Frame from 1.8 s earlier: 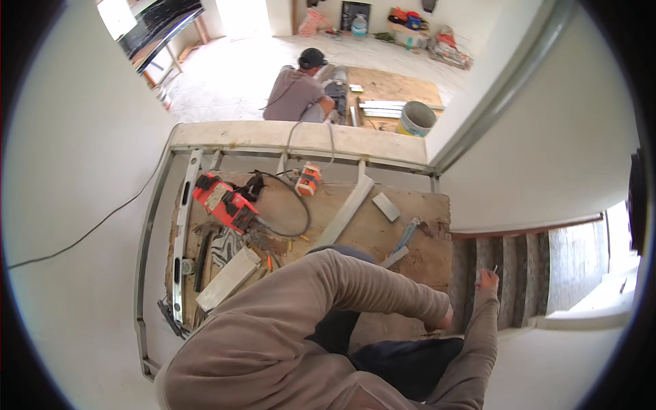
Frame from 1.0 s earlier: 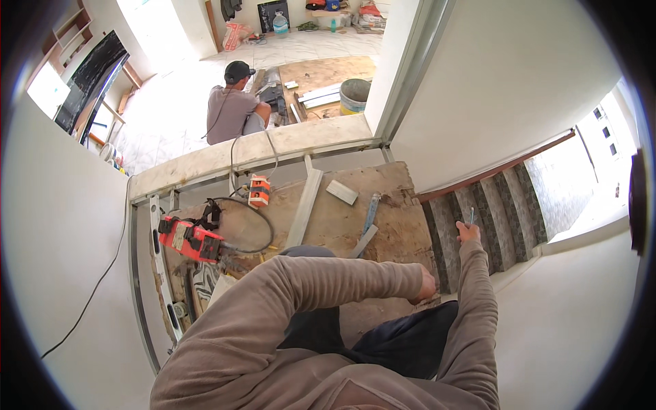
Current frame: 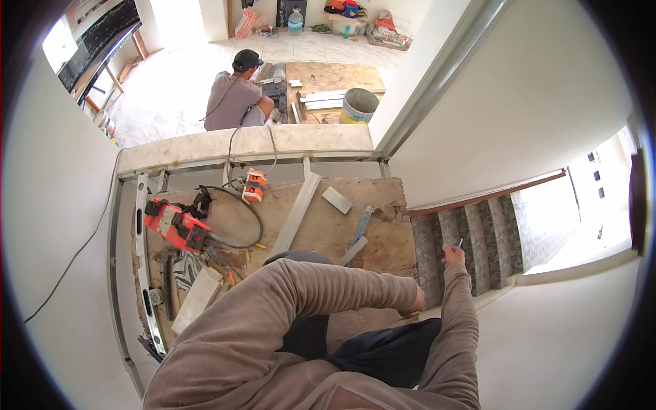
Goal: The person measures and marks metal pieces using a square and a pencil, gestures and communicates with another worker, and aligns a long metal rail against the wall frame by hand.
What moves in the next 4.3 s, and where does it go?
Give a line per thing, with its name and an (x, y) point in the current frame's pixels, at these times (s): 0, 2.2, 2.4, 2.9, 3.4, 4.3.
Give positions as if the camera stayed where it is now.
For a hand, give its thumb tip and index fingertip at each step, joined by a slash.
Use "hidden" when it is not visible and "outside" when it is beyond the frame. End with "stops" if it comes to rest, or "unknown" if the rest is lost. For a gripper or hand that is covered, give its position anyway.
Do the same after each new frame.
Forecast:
left hand: (401, 307)/(404, 305) (415, 299)/(417, 295) (409, 298)/(411, 294) (404, 296)/(410, 293) (402, 296)/(405, 293) (397, 297)/(399, 296)

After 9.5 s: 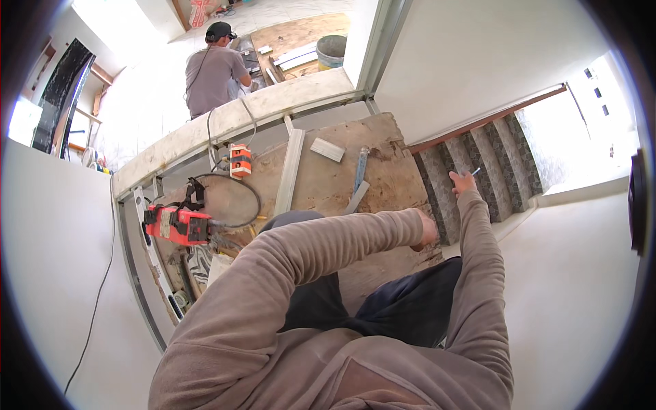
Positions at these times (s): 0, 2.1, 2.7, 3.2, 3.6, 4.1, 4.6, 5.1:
small blue-gray marking pencil: (476, 172) (485, 184) hidden hidden hidden hidden hidden hidden
left hand: (417, 243)/(418, 238) (406, 183)/(406, 182) (384, 180)/(391, 178) (390, 179)/(392, 175) (439, 186)/(441, 180) (391, 187)/(392, 183) (453, 232)/(460, 217) (410, 241)/(412, 236)
right hand: (452, 171)/(459, 171) (464, 177)/(475, 179) (475, 198)/(470, 206) (469, 203)/(467, 205) (511, 210)/(507, 206) (467, 187)/(469, 177) (460, 187)/(461, 177) (456, 189)/(460, 180)

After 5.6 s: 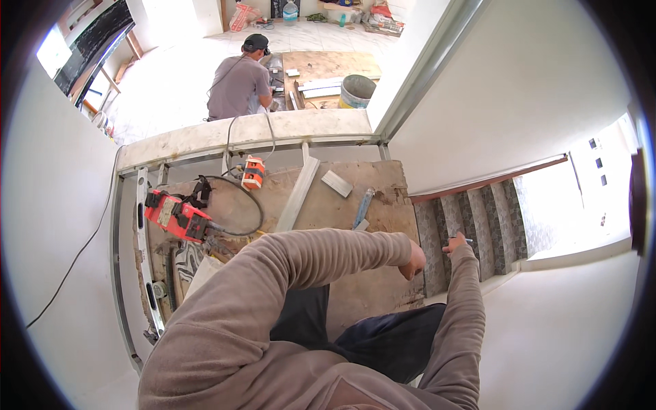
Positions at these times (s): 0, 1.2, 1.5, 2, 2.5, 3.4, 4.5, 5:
small blue-gray marking pencil: (467, 240) (430, 233) (440, 236) (443, 236) (431, 226) hidden hidden hidden
left hand: (404, 273)/(407, 270) (373, 271)/(373, 267) (382, 273)/(381, 269) (386, 273)/(385, 269) (384, 240)/(385, 234) (406, 165)/(407, 161) (340, 165)/(342, 163) (345, 165)/(347, 163)
right hand: (445, 236)/(444, 227) (410, 243)/(411, 241) (420, 247)/(424, 243) (419, 247)/(425, 241) (428, 220)/(425, 224) (437, 200)/(432, 206) (473, 244)/(467, 249) (481, 242)/(474, 251)

